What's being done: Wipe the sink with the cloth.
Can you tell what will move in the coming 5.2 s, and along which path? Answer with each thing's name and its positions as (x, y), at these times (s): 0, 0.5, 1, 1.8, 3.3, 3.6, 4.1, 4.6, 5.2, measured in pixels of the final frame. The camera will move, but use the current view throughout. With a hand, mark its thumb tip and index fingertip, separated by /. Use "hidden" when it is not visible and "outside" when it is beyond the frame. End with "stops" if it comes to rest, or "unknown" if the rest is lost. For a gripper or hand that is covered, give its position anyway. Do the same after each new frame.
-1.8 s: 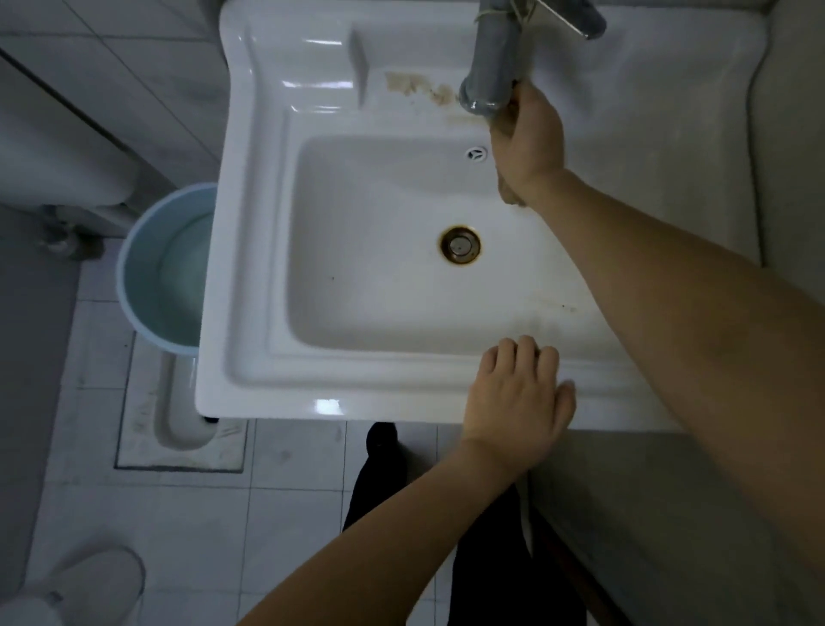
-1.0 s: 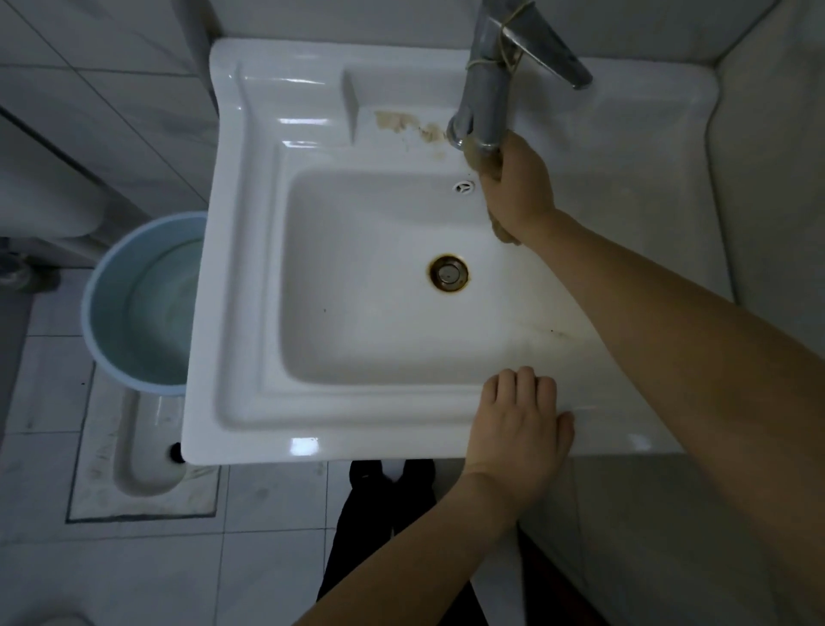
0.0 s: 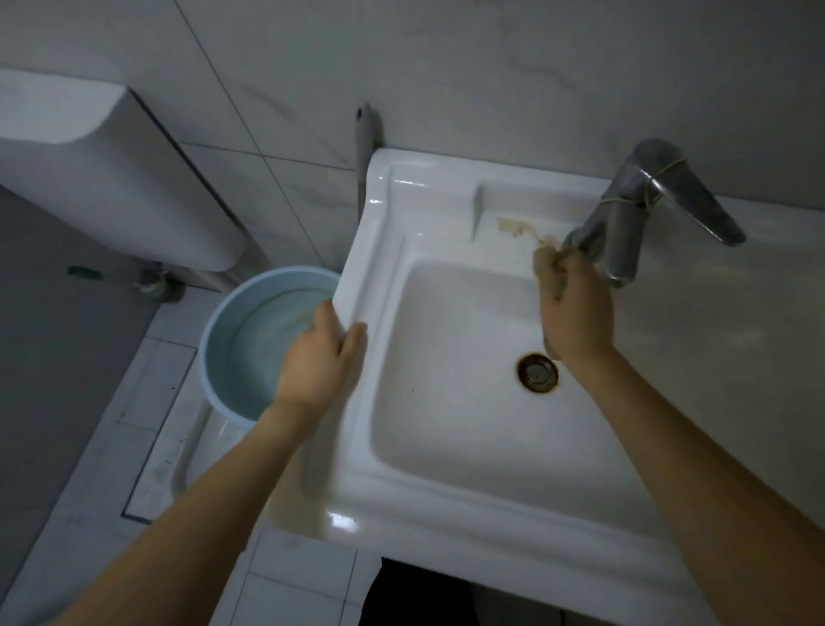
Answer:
brown cloth: (550, 287) (491, 255) (512, 273) (457, 262) (524, 253) (465, 254) (469, 193) (385, 185) (499, 441)
right hand: (549, 269)/(549, 282) (479, 227)/(481, 237) (506, 262)/(518, 258) (460, 254)/(463, 254) (528, 214)/(533, 241) (474, 248)/(479, 242) (476, 158)/(475, 178) (389, 180)/(381, 182) (508, 402)/(503, 415)

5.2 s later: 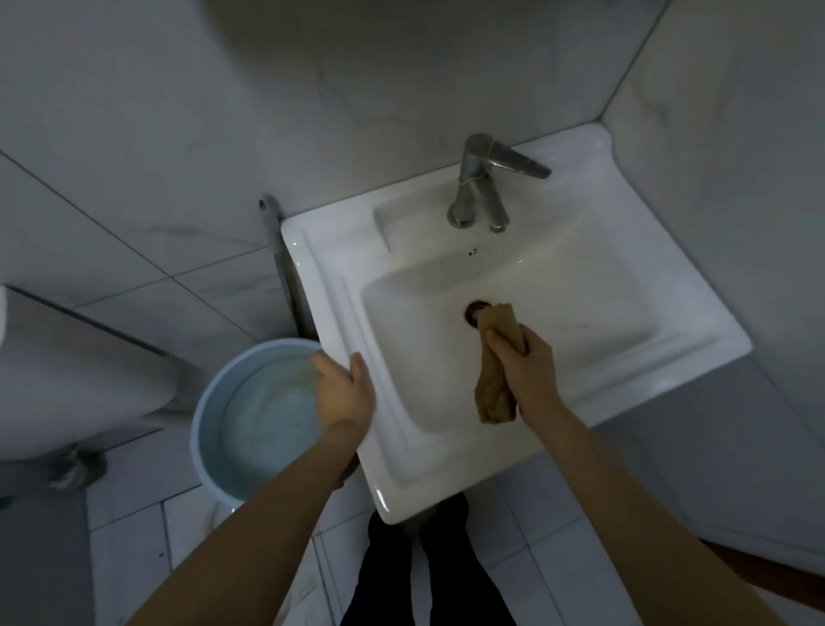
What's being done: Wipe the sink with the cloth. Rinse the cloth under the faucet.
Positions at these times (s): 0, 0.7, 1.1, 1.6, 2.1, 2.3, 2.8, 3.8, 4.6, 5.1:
brown cloth: (498, 361) (560, 563) (578, 532) (693, 400) (633, 293) (543, 269) (515, 351) (412, 350) (570, 325) (567, 282)
left hand: (354, 355)/(338, 364) (317, 549)/(333, 557) (302, 556)/(322, 566) (477, 516)/(497, 518) (447, 411)/(438, 403) (427, 414)/(400, 397) (416, 413)/(395, 393) (414, 424)/(393, 394) (423, 398)/(399, 387) (532, 160)/(531, 176)
right hand: (488, 335)/(489, 345) (566, 514)/(555, 516) (584, 487)/(571, 490) (678, 362)/(675, 365) (612, 271)/(613, 270) (560, 271)/(547, 264) (517, 352)/(524, 355) (410, 344)/(408, 335) (568, 328)/(578, 328) (555, 258)/(545, 257)

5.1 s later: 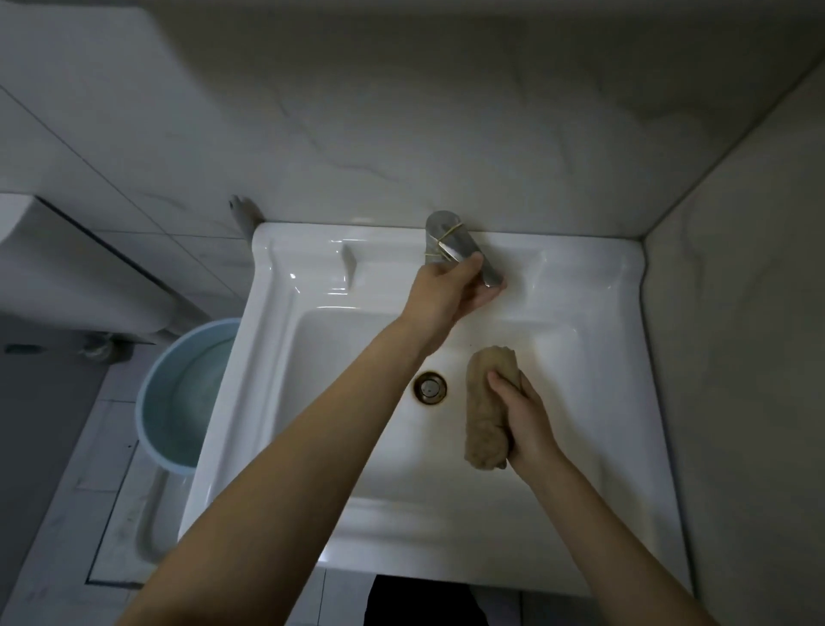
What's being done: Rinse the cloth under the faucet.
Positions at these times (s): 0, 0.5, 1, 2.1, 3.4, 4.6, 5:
brown cloth: (489, 407) (426, 378) (430, 379) (427, 397) (429, 400) (392, 373) (459, 370)
chrome faucet lever handle: (469, 254) (467, 235) stops
left hand: (478, 263)/(485, 277) (359, 284)/(387, 296) (430, 345)/(432, 355) (422, 356)/(438, 364) (418, 360)/(431, 358) (352, 340)/(359, 362) (428, 340)/(438, 342)
right hand: (486, 374)/(482, 368) (429, 336)/(418, 342) (439, 343)/(419, 348) (426, 354)/(413, 364) (416, 346)/(414, 359) (429, 343)/(420, 343) (479, 342)/(487, 352)

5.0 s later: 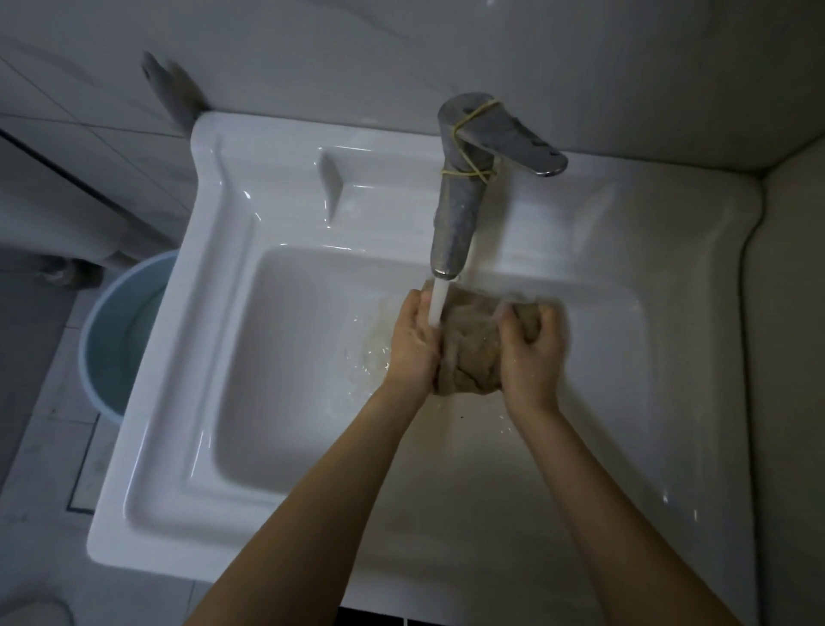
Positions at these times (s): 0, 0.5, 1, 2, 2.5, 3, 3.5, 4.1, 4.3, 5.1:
brown cloth: (473, 343) (426, 367) (417, 367) (402, 348) (432, 400) (473, 528) (452, 452) (431, 425) (427, 430) (433, 433)
chrome faucet lever handle: (516, 142) (516, 142) (516, 142) (518, 139) (545, 175) stops
left hand: (435, 299)/(448, 302) (417, 316)/(432, 324) (407, 294)/(427, 304) (348, 283)/(404, 301) (350, 277)/(447, 308) (447, 564)/(502, 488) (417, 440)/(451, 374) (415, 422)/(403, 425) (407, 436)/(403, 450) (435, 462)/(412, 372)
right hand: (504, 308)/(515, 323) (426, 281)/(417, 304) (430, 327)/(416, 350) (530, 248)/(548, 162) (461, 373)/(394, 370) (392, 529)/(395, 423) (457, 513)/(472, 499) (436, 442)/(447, 444) (448, 434)/(440, 422) (458, 373)/(448, 416)

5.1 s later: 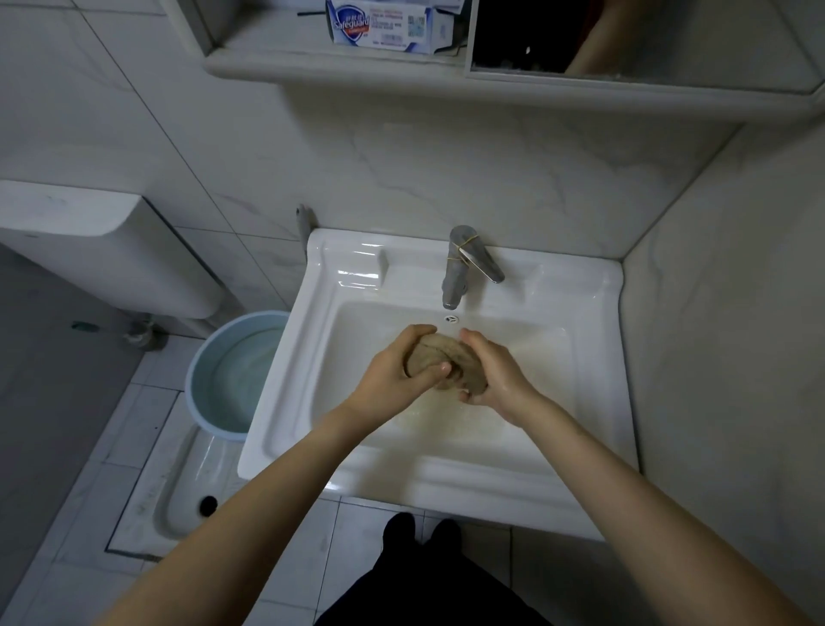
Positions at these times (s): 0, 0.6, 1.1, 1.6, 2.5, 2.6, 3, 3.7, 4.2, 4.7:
brown cloth: (446, 360) (450, 371) (440, 395) (471, 353) (465, 308) (464, 308) (458, 327) (476, 389) (450, 355) (376, 513)
left hand: (447, 366)/(436, 335) (442, 344)/(427, 363) (440, 371)/(448, 379) (473, 338)/(466, 337) (446, 330)/(445, 278) (447, 317)/(446, 267) (445, 327)/(437, 293) (445, 288)/(456, 296) (392, 267)/(391, 301) (154, 563)/(177, 546)
right hand: (456, 335)/(452, 354) (457, 342)/(449, 374) (451, 349)/(451, 378) (490, 338)/(479, 349) (532, 296)/(534, 300) (530, 299)/(526, 293) (510, 288)/(507, 304) (470, 252)/(463, 266) (503, 319)/(507, 335) (327, 425)/(333, 441)

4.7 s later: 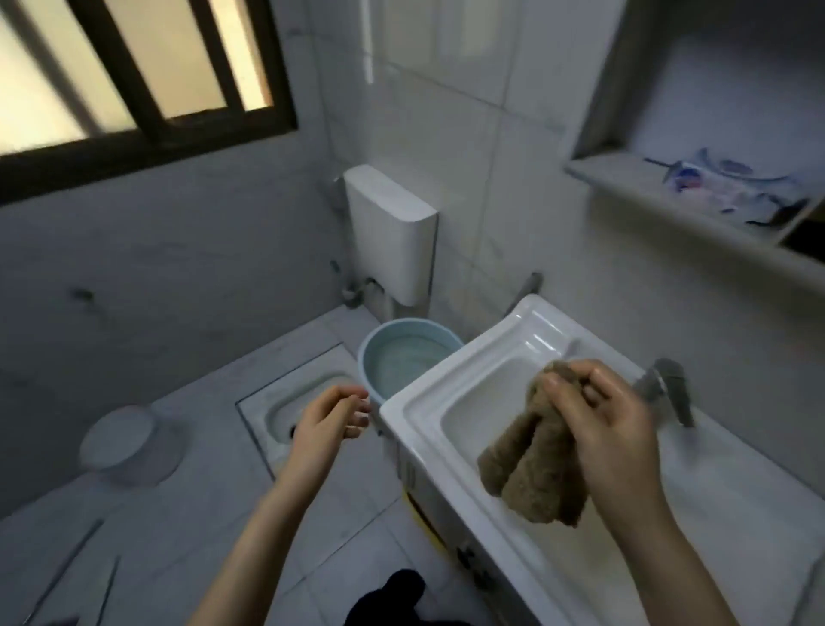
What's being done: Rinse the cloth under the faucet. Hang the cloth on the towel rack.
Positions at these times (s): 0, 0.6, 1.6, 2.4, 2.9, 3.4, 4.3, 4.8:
brown cloth: (539, 454) (365, 612) outside (30, 403) (54, 313) (132, 260) (224, 43) outside
left hand: (355, 401)/(369, 403) outside outside outside outside (102, 276)/(100, 275) (237, 11)/(254, 1) outside
right hand: (547, 382)/(543, 394) (360, 548)/(361, 557) (75, 580)/(73, 585) (50, 384)/(45, 389) (85, 297)/(75, 302) (153, 255)/(138, 252) outside outside

